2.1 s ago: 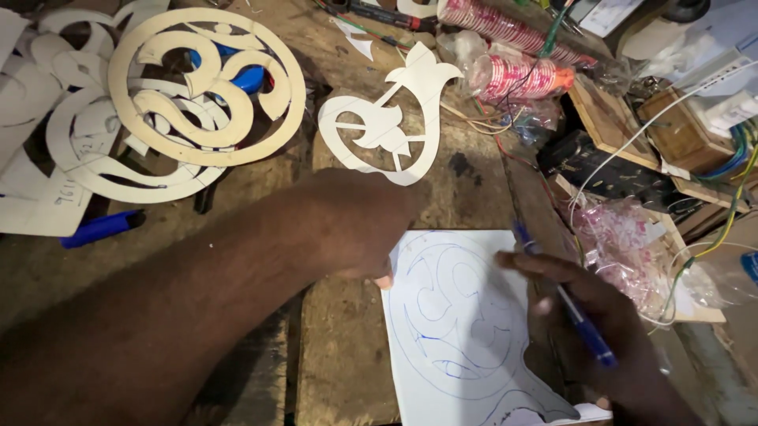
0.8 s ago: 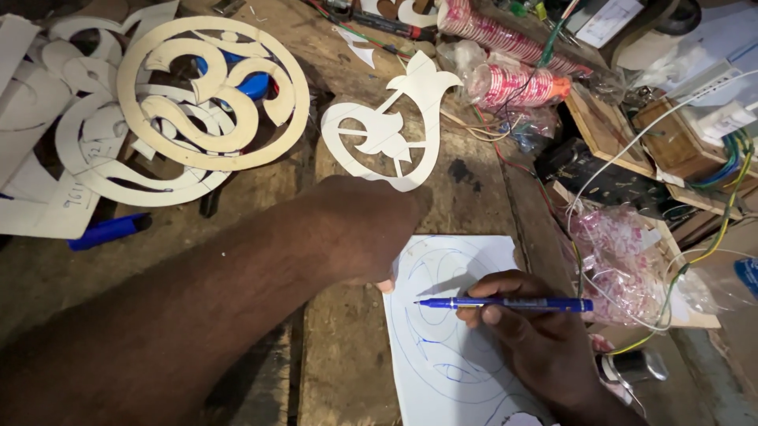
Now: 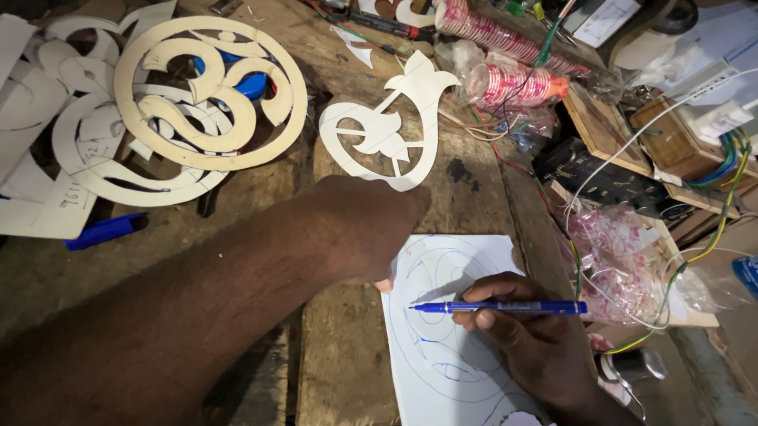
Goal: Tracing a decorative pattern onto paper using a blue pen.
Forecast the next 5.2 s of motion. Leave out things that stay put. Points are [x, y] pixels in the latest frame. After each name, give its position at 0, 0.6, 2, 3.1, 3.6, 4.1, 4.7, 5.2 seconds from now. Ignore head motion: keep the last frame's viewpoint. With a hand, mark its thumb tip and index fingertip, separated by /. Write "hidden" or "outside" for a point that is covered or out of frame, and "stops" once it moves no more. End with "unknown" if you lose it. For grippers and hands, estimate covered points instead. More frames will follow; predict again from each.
blue pen: [501, 308] [502, 308] [508, 295] [500, 300] [501, 298] [501, 297] [499, 293] [497, 288]
right hand: [484, 314]/[477, 298] [482, 313]/[475, 299] [486, 301]/[479, 292] [482, 306]/[475, 293] [480, 304]/[475, 292] [481, 302]/[474, 290] [478, 298]/[472, 286] [474, 293]/[464, 290]

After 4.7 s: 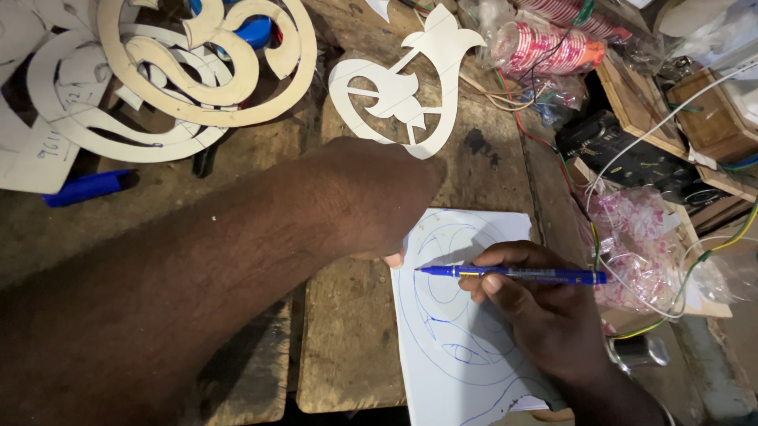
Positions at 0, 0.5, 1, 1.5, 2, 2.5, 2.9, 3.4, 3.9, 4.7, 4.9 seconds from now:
blue pen: [513, 273] [513, 268] [516, 263] [546, 276] [529, 272] [528, 273] [527, 273] [525, 274] [524, 278] stops
left hand: [389, 263]/[403, 190] [389, 263]/[406, 185] [391, 265]/[405, 187] [389, 254]/[405, 186] [386, 256]/[403, 182] [387, 263]/[399, 186] [388, 264]/[396, 190] [387, 260]/[390, 195] [387, 262]/[389, 198] [384, 262]/[382, 204] [386, 261]/[395, 190]
right hand: [491, 277]/[485, 264] [488, 272]/[477, 268] [492, 265]/[485, 256] [529, 278]/[518, 268] [506, 278]/[495, 273] [503, 276]/[494, 269] [502, 278]/[491, 273] [504, 278]/[491, 272] [505, 283]/[495, 271] [506, 289]/[497, 274] [507, 290]/[499, 275]

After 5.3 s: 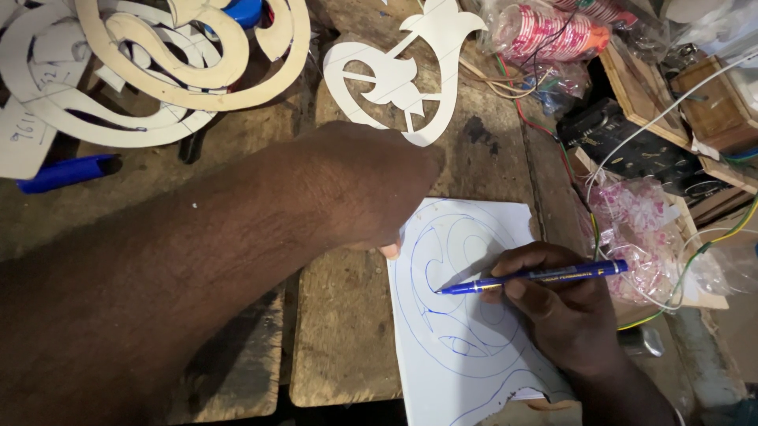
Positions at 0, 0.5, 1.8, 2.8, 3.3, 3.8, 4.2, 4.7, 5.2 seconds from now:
blue pen: [534, 278] [554, 268] [617, 263] [618, 259] [619, 259] [618, 259] [616, 251] [615, 250] [561, 331]
left hand: [387, 251]/[399, 177] [384, 239]/[404, 176] [382, 260]/[384, 204] [387, 267]/[379, 212] [385, 266]/[379, 210] [389, 265]/[390, 204] [386, 256]/[401, 182] [393, 256]/[408, 176] [388, 252]/[406, 177]
right hand: [513, 286]/[505, 272] [539, 273]/[529, 259] [607, 262]/[595, 241] [612, 253]/[597, 235] [611, 255]/[597, 237] [610, 255]/[595, 237] [608, 247]/[597, 228] [605, 246]/[595, 227] [525, 347]/[508, 325]

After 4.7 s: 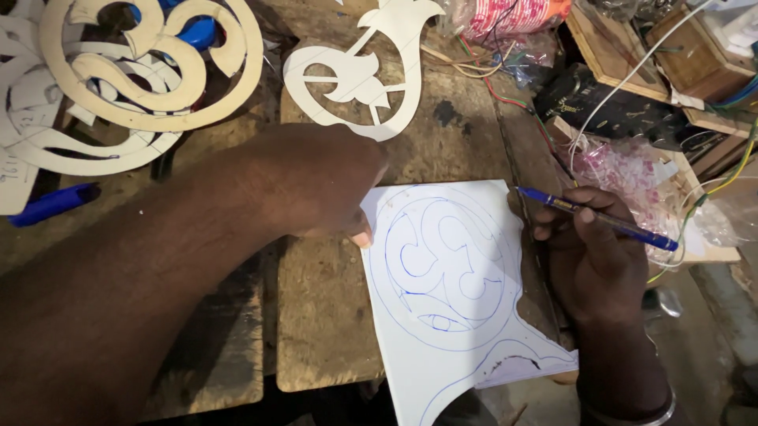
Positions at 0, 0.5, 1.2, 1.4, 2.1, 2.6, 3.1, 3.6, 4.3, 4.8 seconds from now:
blue pen: [596, 217] [540, 299] [527, 299] [526, 300] [525, 300] [528, 300] [529, 299] [531, 287] [633, 367] [588, 378]
left hand: [366, 244]/[378, 167] [363, 240]/[376, 169] [366, 249]/[355, 190] [366, 250]/[345, 202] [365, 248]/[361, 182] [364, 250]/[345, 205] [364, 250]/[345, 203] [363, 250]/[360, 185] [360, 247]/[368, 180] [368, 252]/[360, 189]
right hand: [586, 214]/[575, 196] [506, 318]/[490, 299] [492, 316]/[481, 303] [491, 317]/[477, 303] [489, 317]/[476, 303] [493, 317]/[482, 300] [493, 316]/[484, 298] [505, 296]/[492, 280] [599, 362]/[588, 331] [551, 364]/[540, 348]

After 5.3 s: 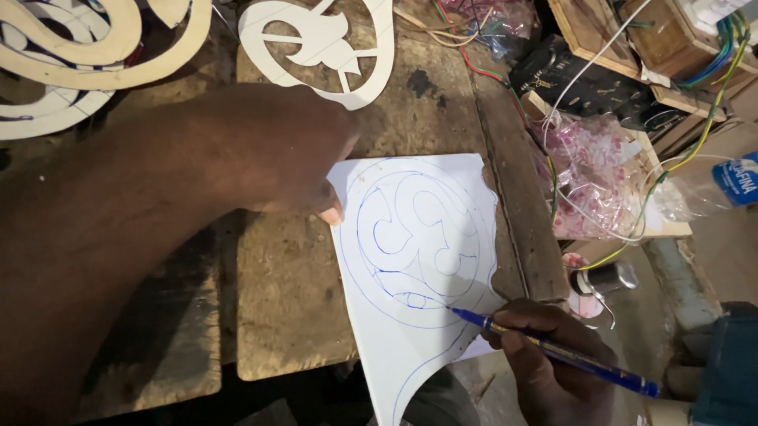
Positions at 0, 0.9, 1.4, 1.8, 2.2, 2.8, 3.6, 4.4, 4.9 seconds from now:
blue pen: [552, 348] [552, 349] [581, 335] [582, 246] [568, 232] [577, 232] stops
left hand: [336, 222]/[337, 144] [335, 223]/[326, 150] [332, 218]/[326, 157] [335, 222]/[321, 170] [336, 224]/[317, 181] [332, 211]/[315, 178] [339, 226]/[319, 174] stops
right hand: [513, 334]/[505, 322] [512, 331]/[506, 320] [559, 327]/[538, 308] [549, 245]/[542, 232] [536, 230]/[529, 220] [546, 226]/[538, 213] [556, 223]/[544, 208] stops

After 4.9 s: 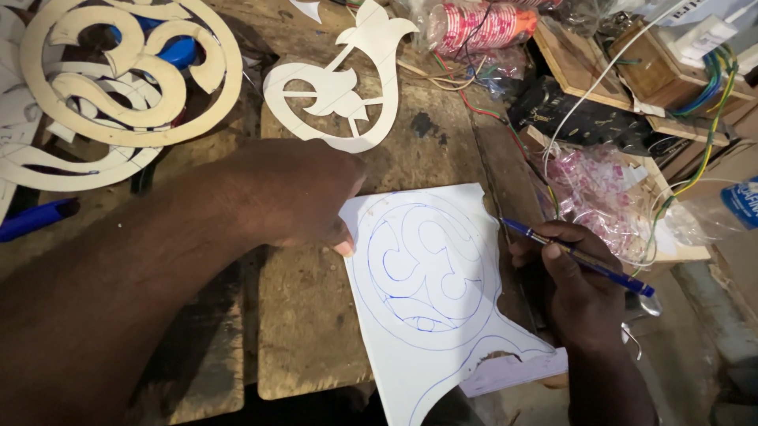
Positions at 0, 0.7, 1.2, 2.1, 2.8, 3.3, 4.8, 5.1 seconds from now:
blue pen: [576, 254] [567, 291] [540, 282] [528, 285] stops
right hand: [552, 247]/[538, 230] [555, 286]/[521, 271] [509, 283]/[500, 271] [489, 288]/[483, 274] stops

